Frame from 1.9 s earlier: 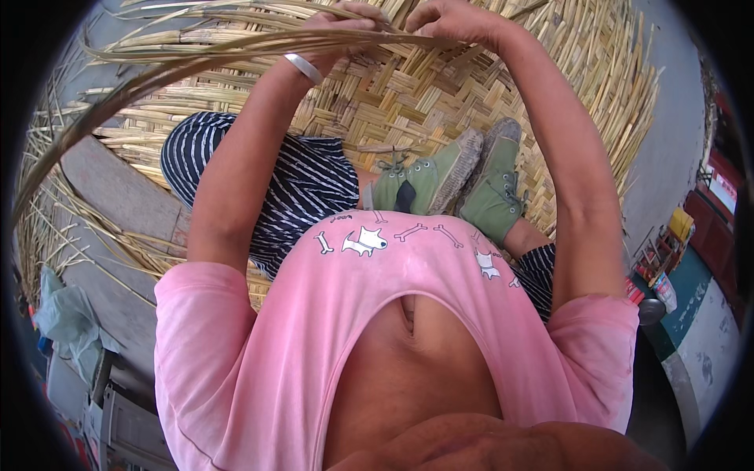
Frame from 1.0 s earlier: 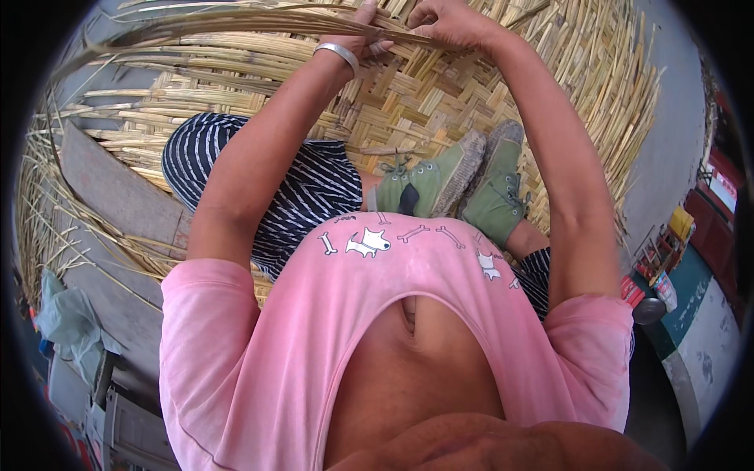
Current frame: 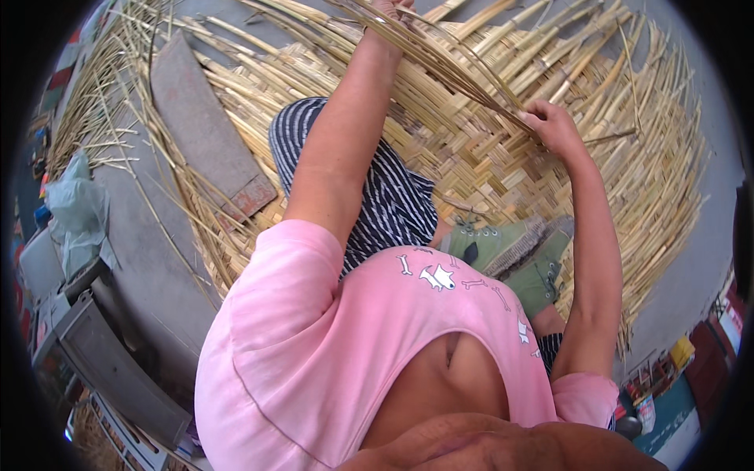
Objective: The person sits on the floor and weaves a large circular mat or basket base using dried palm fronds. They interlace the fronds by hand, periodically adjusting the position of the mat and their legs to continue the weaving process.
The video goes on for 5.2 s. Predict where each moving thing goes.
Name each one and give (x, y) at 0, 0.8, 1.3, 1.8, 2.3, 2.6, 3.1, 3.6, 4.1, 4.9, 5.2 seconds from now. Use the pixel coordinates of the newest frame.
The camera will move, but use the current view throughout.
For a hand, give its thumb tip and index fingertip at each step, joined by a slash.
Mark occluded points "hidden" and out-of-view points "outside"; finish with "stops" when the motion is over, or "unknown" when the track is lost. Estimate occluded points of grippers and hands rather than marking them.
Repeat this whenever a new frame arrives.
bunch of long fronds attached to the mat: (424, 57) (344, 64) (341, 44) (327, 63) (336, 63) (375, 36) (386, 25) (360, 45) (336, 86) (355, 95) (352, 92)
left hand: outside (495, 64)/(496, 68) (500, 62)/(501, 63) (506, 67)/(500, 69) (507, 71)/(504, 70) (497, 74)/(500, 73) (483, 69)/(483, 73) (486, 64)/(488, 69) (510, 72)/(492, 56) (520, 88)/(523, 90) (527, 89)/(533, 93)
right hand: (520, 116)/(528, 117) (520, 107)/(520, 100) (528, 104)/(529, 97) (525, 111)/(525, 106) (518, 108)/(521, 97) (519, 107)/(516, 103) (525, 101)/(522, 97) (517, 116)/(515, 111) (540, 116)/(545, 123) (534, 108)/(539, 115) (530, 106)/(533, 105)

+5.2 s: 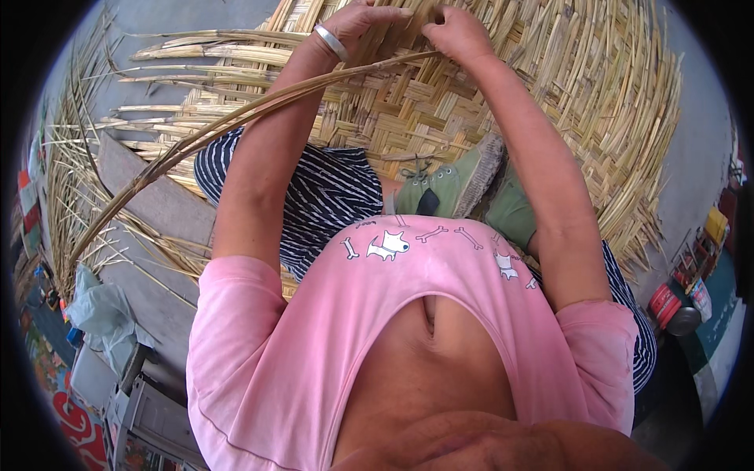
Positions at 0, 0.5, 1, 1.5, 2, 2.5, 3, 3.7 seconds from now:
bunch of long fronds attached to the mat: (242, 117) (259, 126) (245, 121) (216, 121) (215, 112) (209, 120) (212, 133) (231, 93)
left hand: (405, 13)/(416, 14) outside/(406, 7) outside/(418, 5) (433, 28)/(438, 18) (433, 2)/outside outside outside outside
right hand: (428, 27)/(434, 25) (439, 33)/(447, 39) (441, 30)/(446, 36) (436, 30)/(446, 24) (429, 33)/(432, 24) (423, 40)/(421, 31) (423, 44)/(423, 37) (417, 37)/(416, 28)

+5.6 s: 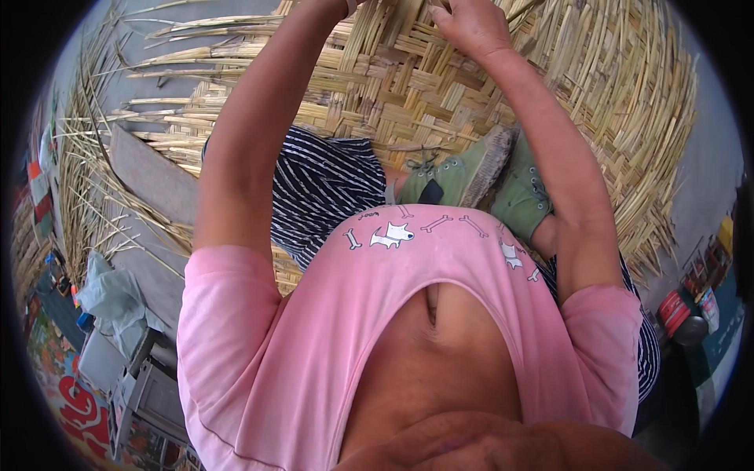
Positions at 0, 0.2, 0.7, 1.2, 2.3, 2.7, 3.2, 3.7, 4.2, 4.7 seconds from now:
left hand: outside outside outside outside (337, 3)/outside outside (391, 15)/outside (431, 60)/(432, 25) (421, 54)/(420, 20) (412, 52)/(414, 16)
right hand: (434, 11)/(440, 10) (442, 8)/(448, 9) (453, 8)/(461, 10) (446, 13)/(454, 16) (478, 25)/(491, 5) (470, 61)/(486, 34) (465, 68)/(472, 37) (493, 70)/(486, 49) (617, 226)/(638, 226) (581, 219)/(610, 235)

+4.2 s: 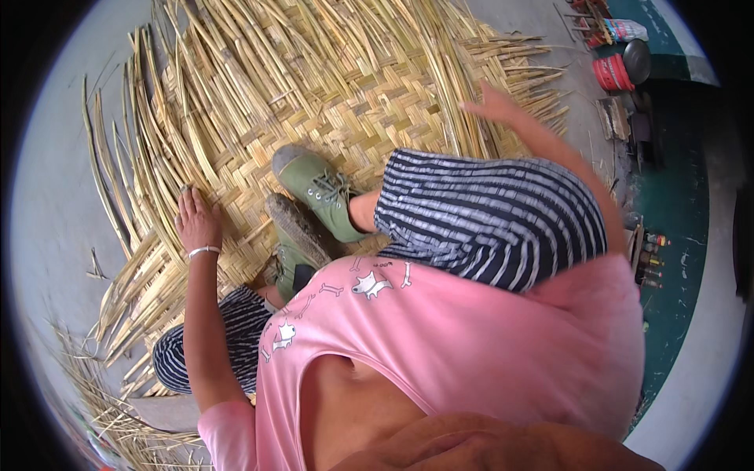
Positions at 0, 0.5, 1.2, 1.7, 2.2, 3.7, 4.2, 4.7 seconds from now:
bundle of loose dried fronds: (454, 82) (454, 82) (494, 112) (575, 149) (537, 125) stops
left hand: (216, 206)/(193, 188) (211, 209)/(189, 191) (198, 219)/(185, 198) (122, 229)/(115, 216) (119, 244)/(121, 241) (301, 175)/(294, 185) (251, 194)/(250, 202) (245, 228)/(241, 235)
right hand: (459, 105)/(479, 78) (441, 139)/(477, 113) (486, 128)/(499, 119) (565, 148)/(577, 148) (511, 152)/(527, 145) (512, 166)/(529, 162) (487, 146)/(493, 131) (525, 125)/(528, 125)

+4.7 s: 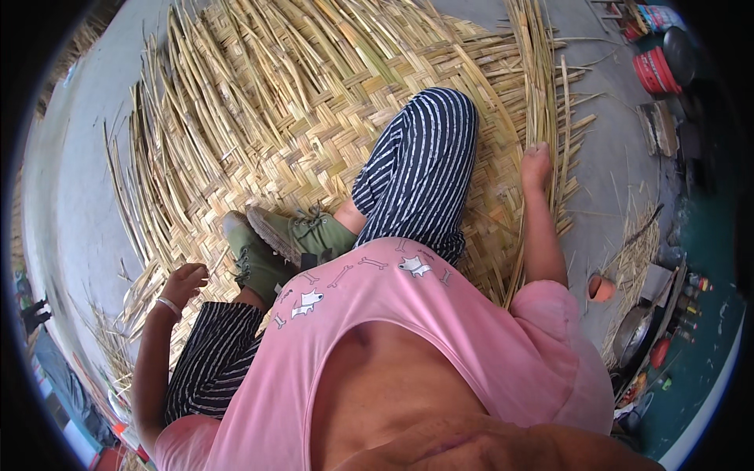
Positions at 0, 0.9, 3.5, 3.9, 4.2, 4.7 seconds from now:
single dried frond strip: (537, 153) (587, 125) hidden (345, 34) (309, 81) hidden
left hand: (201, 269)/(205, 269) (180, 270)/(183, 273) (73, 267)/(75, 271) (92, 268)/(89, 260) (234, 125)/(226, 120) (224, 108)/(227, 112)
right hand: (523, 144)/(529, 143) (576, 122)/(582, 123) outside (345, 28)/(336, 32) (323, 69)/(316, 73) (334, 61)/(340, 56)

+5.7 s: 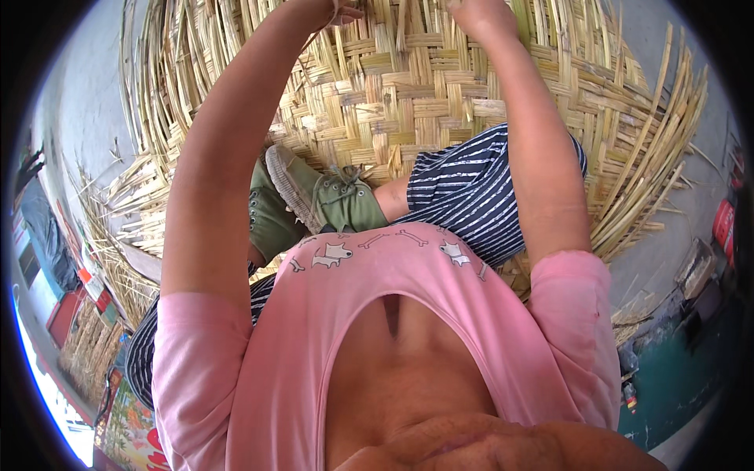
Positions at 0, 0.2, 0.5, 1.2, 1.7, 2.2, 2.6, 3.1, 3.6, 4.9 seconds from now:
left hand: (336, 21)/(342, 10) (333, 20)/(337, 11) (336, 18)/(346, 9) outside outside outside outside outside outside (347, 14)/(350, 13)
right hand: (455, 1)/(462, 3) (457, 5)/(467, 3) (461, 7)/(466, 0) outside/(438, 1) outside (419, 0)/(419, 1) (419, 3)/(418, 0) (422, 0)/outside outside outside

